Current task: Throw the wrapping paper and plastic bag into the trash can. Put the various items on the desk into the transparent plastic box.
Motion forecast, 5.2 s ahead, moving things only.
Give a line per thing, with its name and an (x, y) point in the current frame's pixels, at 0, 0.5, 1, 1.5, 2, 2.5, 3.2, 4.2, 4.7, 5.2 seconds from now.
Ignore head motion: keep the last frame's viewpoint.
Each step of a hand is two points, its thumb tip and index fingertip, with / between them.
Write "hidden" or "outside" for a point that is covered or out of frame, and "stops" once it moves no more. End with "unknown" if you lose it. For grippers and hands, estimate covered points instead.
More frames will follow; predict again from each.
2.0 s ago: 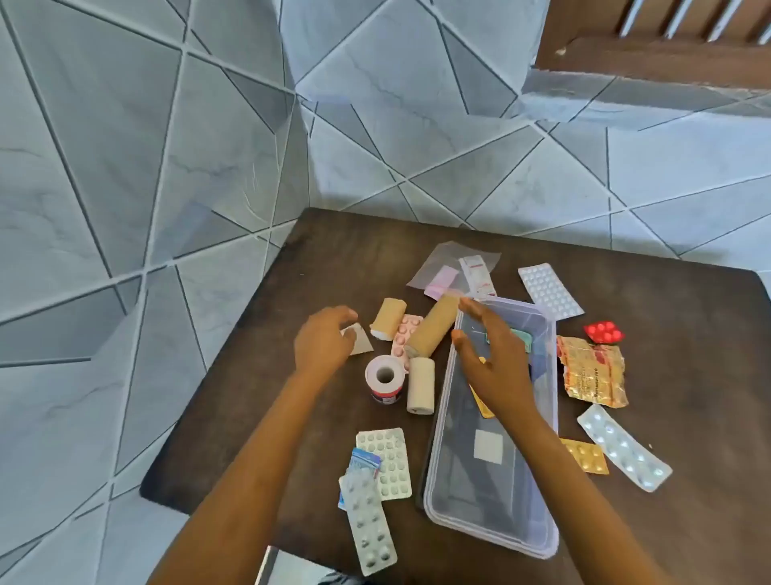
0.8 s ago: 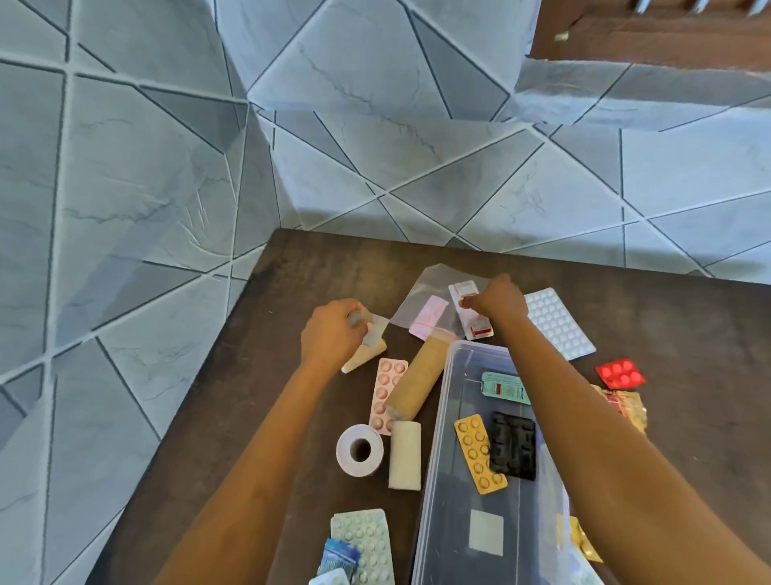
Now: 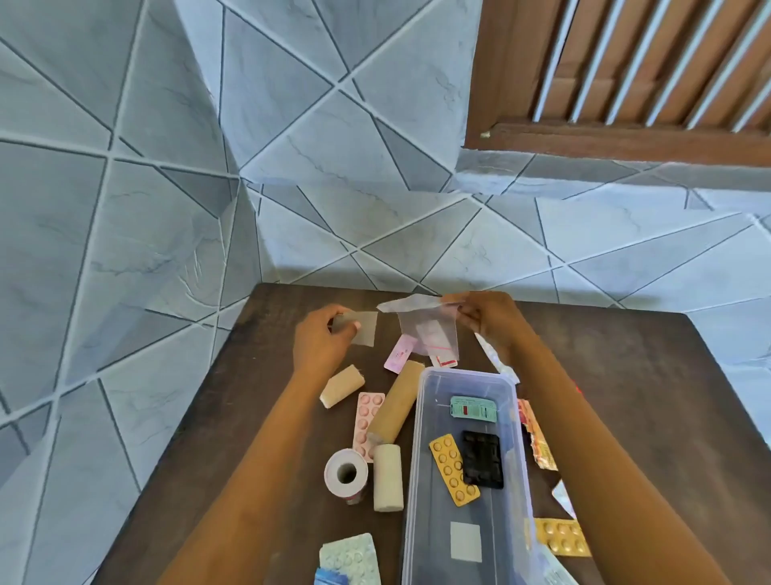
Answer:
small square wrapping paper: (359, 327) (551, 363) outside outside outside outside hidden outside hidden hidden
clear plastic bag: (424, 321) (603, 372) outside outside outside outside (709, 512) hidden hidden hidden
left hand: (355, 321)/(350, 309) (539, 352)/(538, 347) outside outside outside outside (716, 516)/(703, 516) outside outside outside
right hand: (460, 301)/(441, 304) (646, 394)/(635, 365) outside outside outside outside (726, 519)/(709, 511) outside outside outside

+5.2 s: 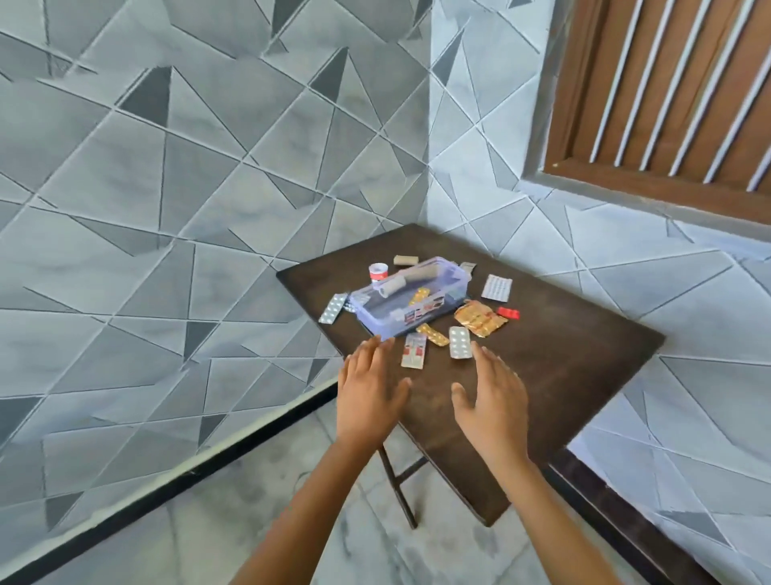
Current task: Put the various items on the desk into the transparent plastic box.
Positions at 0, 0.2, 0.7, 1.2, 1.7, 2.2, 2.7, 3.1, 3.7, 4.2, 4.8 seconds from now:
long silver blister pack: (333, 309) (333, 309) (333, 309) (333, 309) (334, 307) (331, 303) (376, 277) (380, 309) (375, 302) stops
silver blister pack with red labels: (414, 350) (414, 350) (414, 350) (414, 350) (417, 349) (419, 361) (397, 301) (389, 323) (384, 314) (380, 307) (380, 307)
small blue medicine packet: (349, 305) (349, 305) (349, 305) (349, 305) (349, 305) (349, 305) (349, 305) (349, 305) (347, 306) (343, 290) (342, 271)
left hand: (409, 375)/(389, 336) (380, 345)/(364, 312) (355, 296)/(348, 279) (335, 287)/(337, 283) (338, 307)/(336, 291) (338, 295)/(338, 284) (376, 269)/(392, 261) (374, 300)/(394, 301) (338, 307)/(352, 292) (342, 280)/(349, 278) (342, 264)/(349, 261)
right hand: (456, 387)/(474, 346) (423, 364)/(439, 329) (389, 320)/(404, 299) (380, 310)/(392, 299) (393, 334)/(407, 332) (403, 344)/(418, 346) (394, 290)/(414, 270) (396, 303)/(405, 296) (370, 290)/(381, 286) (348, 282)/(358, 278) (343, 304)/(370, 289)

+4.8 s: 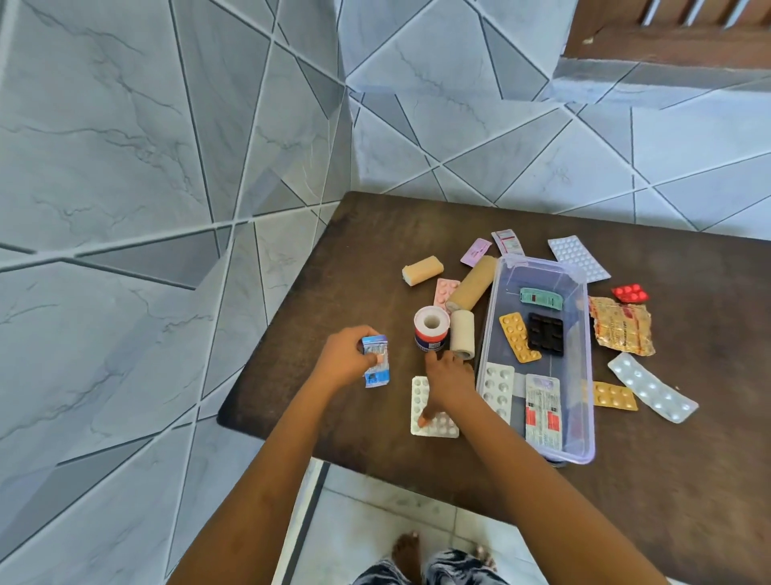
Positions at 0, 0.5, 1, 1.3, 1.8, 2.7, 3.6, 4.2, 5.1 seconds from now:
small blue medicine packet: (376, 361) (460, 320) (525, 372) (549, 383) (540, 379) stops
pale green-white blister pack: (434, 408) (533, 378) (520, 420) (519, 426) stops
yellow blister pack: (613, 396) (613, 396) (613, 396) (613, 396) (636, 399) (539, 323) (524, 330) stops
long silver blister pack: (652, 387) (652, 387) (652, 387) (652, 387) (648, 381) (585, 324) (550, 354) stops
adhesive tape roll: (431, 328) (431, 328) (431, 328) (431, 328) (431, 328) (431, 328) (444, 341) (419, 319) (529, 275)
white gauze roll: (463, 334) (463, 334) (463, 334) (463, 334) (463, 334) (463, 334) (463, 334) (456, 341) (552, 305)
left hand: (377, 353)/(377, 335) (449, 307)/(450, 293) (515, 349)/(518, 344) (526, 363)/(530, 351) (633, 376)/(629, 369) (530, 316)/(527, 292) (452, 308)/(443, 290) (425, 325)/(415, 296) (534, 302)/(543, 278)
right hand: (420, 417)/(431, 359) (557, 366)/(561, 337) (552, 404)/(560, 367) (581, 399)/(596, 364) (674, 397)/(676, 380) (604, 330)/(608, 293) (562, 348)/(580, 306) (456, 348)/(459, 300) (545, 321)/(555, 291)

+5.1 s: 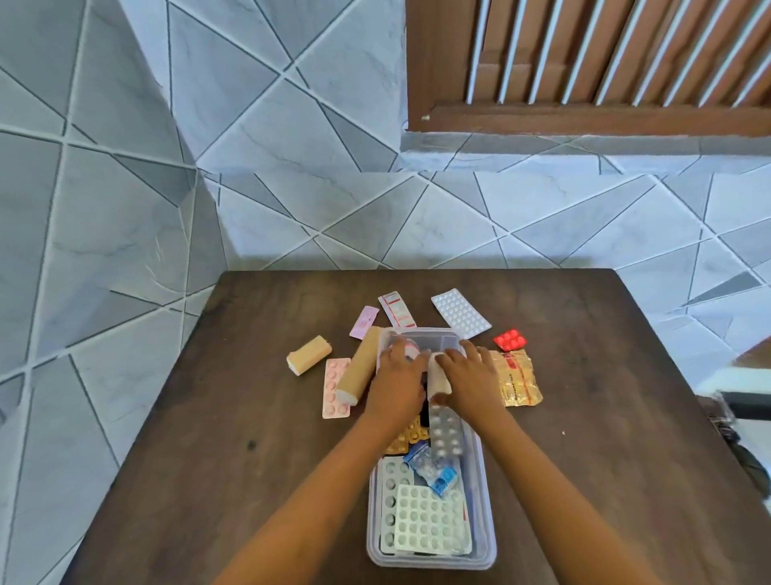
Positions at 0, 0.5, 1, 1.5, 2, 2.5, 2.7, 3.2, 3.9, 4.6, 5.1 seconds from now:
long tan bandage roll: (360, 365) (360, 365) (362, 348) (428, 408) (402, 425) (397, 431) stops
salmon pink blister pack: (336, 388) (336, 388) (336, 388) (336, 388) (336, 388) (339, 376) (340, 371) (354, 382) (390, 362) (441, 428) (441, 428)
gold foil medicine strip: (516, 378) (516, 378) (516, 378) (516, 378) (516, 378) (507, 375) (501, 369) (500, 380) (529, 365) (426, 470) (418, 509)
left hand: (419, 378)/(424, 349) (417, 363)/(419, 353) (364, 372)/(347, 357) (405, 399)/(404, 375) (412, 448)/(409, 412) (361, 367)/(352, 365) (362, 390)/(339, 369) (345, 375)/(347, 369) (384, 360)/(386, 353) (404, 436)/(420, 422) (413, 481)/(417, 475)
right hand: (434, 395)/(439, 359) (443, 428)/(446, 381) (456, 397)/(467, 357) (470, 402)/(468, 375) (469, 402)/(467, 373) (491, 394)/(500, 374) (494, 386)/(530, 367) (501, 402)/(537, 384) (537, 370)/(563, 357) (435, 484)/(458, 425) (432, 505)/(438, 446)

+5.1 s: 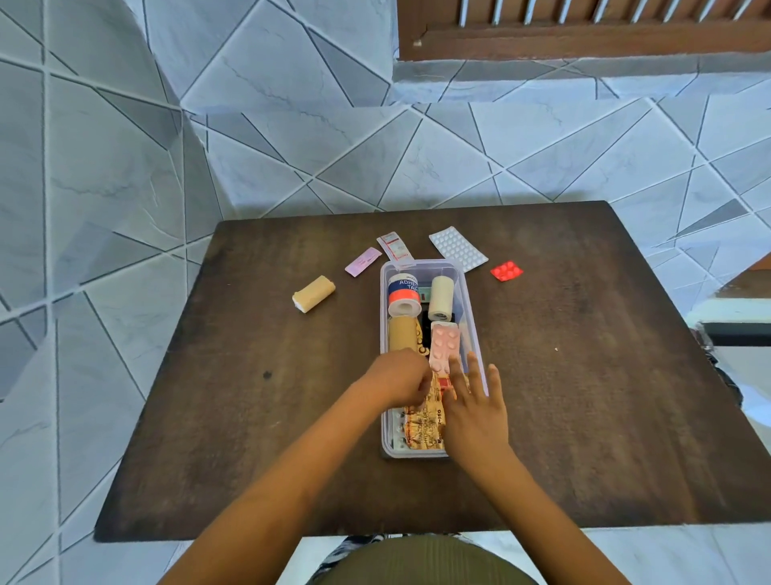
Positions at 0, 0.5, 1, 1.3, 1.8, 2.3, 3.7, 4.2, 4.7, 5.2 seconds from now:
salmon pink blister pack: (443, 347) (444, 341) (446, 326) (446, 326) (446, 326) (446, 326) (446, 326) hidden hidden hidden
gold foil medicine strip: (425, 416) (427, 393) stops
short tan bandage roll: (313, 293) (313, 293) (325, 283) (335, 277) (436, 305) (449, 332) stops
small red pill pack: (506, 271) (506, 271) (509, 264) (499, 271) (506, 270) (432, 332) (428, 344) stops
small lilac-pink medicine strip: (363, 261) (363, 261) (363, 261) (363, 261) (363, 261) (363, 261) (364, 261) (393, 309) (399, 363) (407, 418)
wide white blister pack: (458, 248) (458, 248) (458, 248) (458, 248) (458, 248) (458, 248) (471, 253) (455, 331) (434, 402) (452, 400)
left hand: (420, 392)/(423, 388) (369, 296)/(377, 296) (330, 297)/(322, 274) (342, 286)/(328, 264) (445, 307)/(429, 293) (388, 286)/(395, 285) (362, 262)/(358, 252) (393, 304)/(389, 286) (395, 359)/(398, 335) (406, 383)/(414, 378)
right hand: (438, 410)/(442, 361) (451, 322)/(448, 316) (483, 279)/(499, 256) (498, 278)/(498, 280) (513, 271)/(510, 272) (437, 360)/(439, 363) (470, 260)/(484, 255) (469, 331)/(471, 319) (448, 412)/(454, 385) (465, 410)/(461, 390)

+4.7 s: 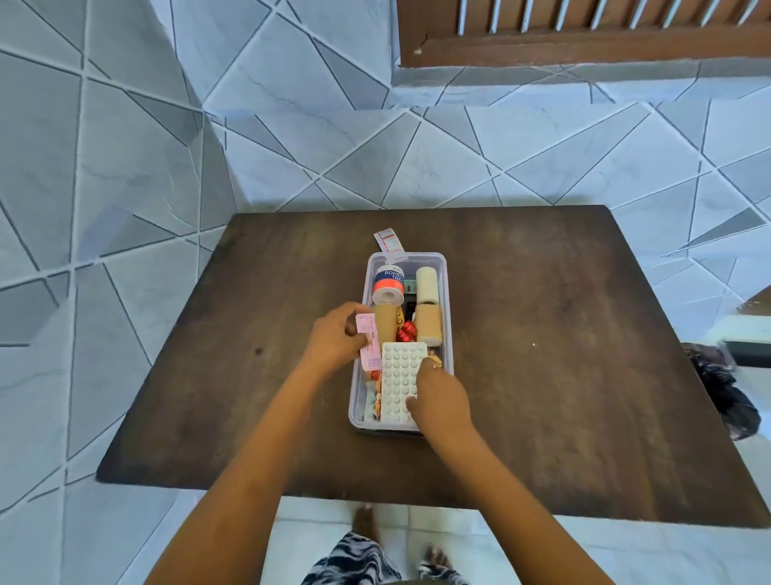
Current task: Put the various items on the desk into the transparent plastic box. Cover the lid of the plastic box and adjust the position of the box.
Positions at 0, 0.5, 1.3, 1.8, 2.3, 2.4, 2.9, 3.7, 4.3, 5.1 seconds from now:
small lilac-pink medicine strip: (369, 341) (375, 395) (389, 394) stops
wide white blister pack: (402, 382) (420, 382) stops
small white strip with red print: (389, 244) (389, 244) (392, 241) (399, 255) (407, 277) (412, 292) (410, 292) (374, 291) stops
transparent plastic box: (404, 341) (404, 341) (404, 341) (404, 341) (404, 341) (404, 341) (404, 341) (361, 344) (322, 346) (410, 351)
dark grey box lid: hidden hidden hidden hidden hidden hidden hidden (428, 361) (408, 357) (483, 333)
left hand: (365, 338)/(371, 316) (377, 362)/(387, 359) (376, 238)/(382, 234) (389, 246)/(396, 246) (410, 265)/(403, 252) (414, 278)/(413, 272) (409, 312)/(411, 296) (321, 333)/(323, 336) (284, 345)/(285, 336) (367, 345)/(369, 337)
right hand: (413, 391)/(422, 368) (429, 390)/(430, 373) (424, 279)/(441, 252) (430, 282)/(443, 255) (440, 309)/(449, 282) (441, 315)/(449, 289) (440, 334)/(452, 305) (404, 342)/(406, 335) (417, 355)/(446, 344) (498, 312)/(503, 309)

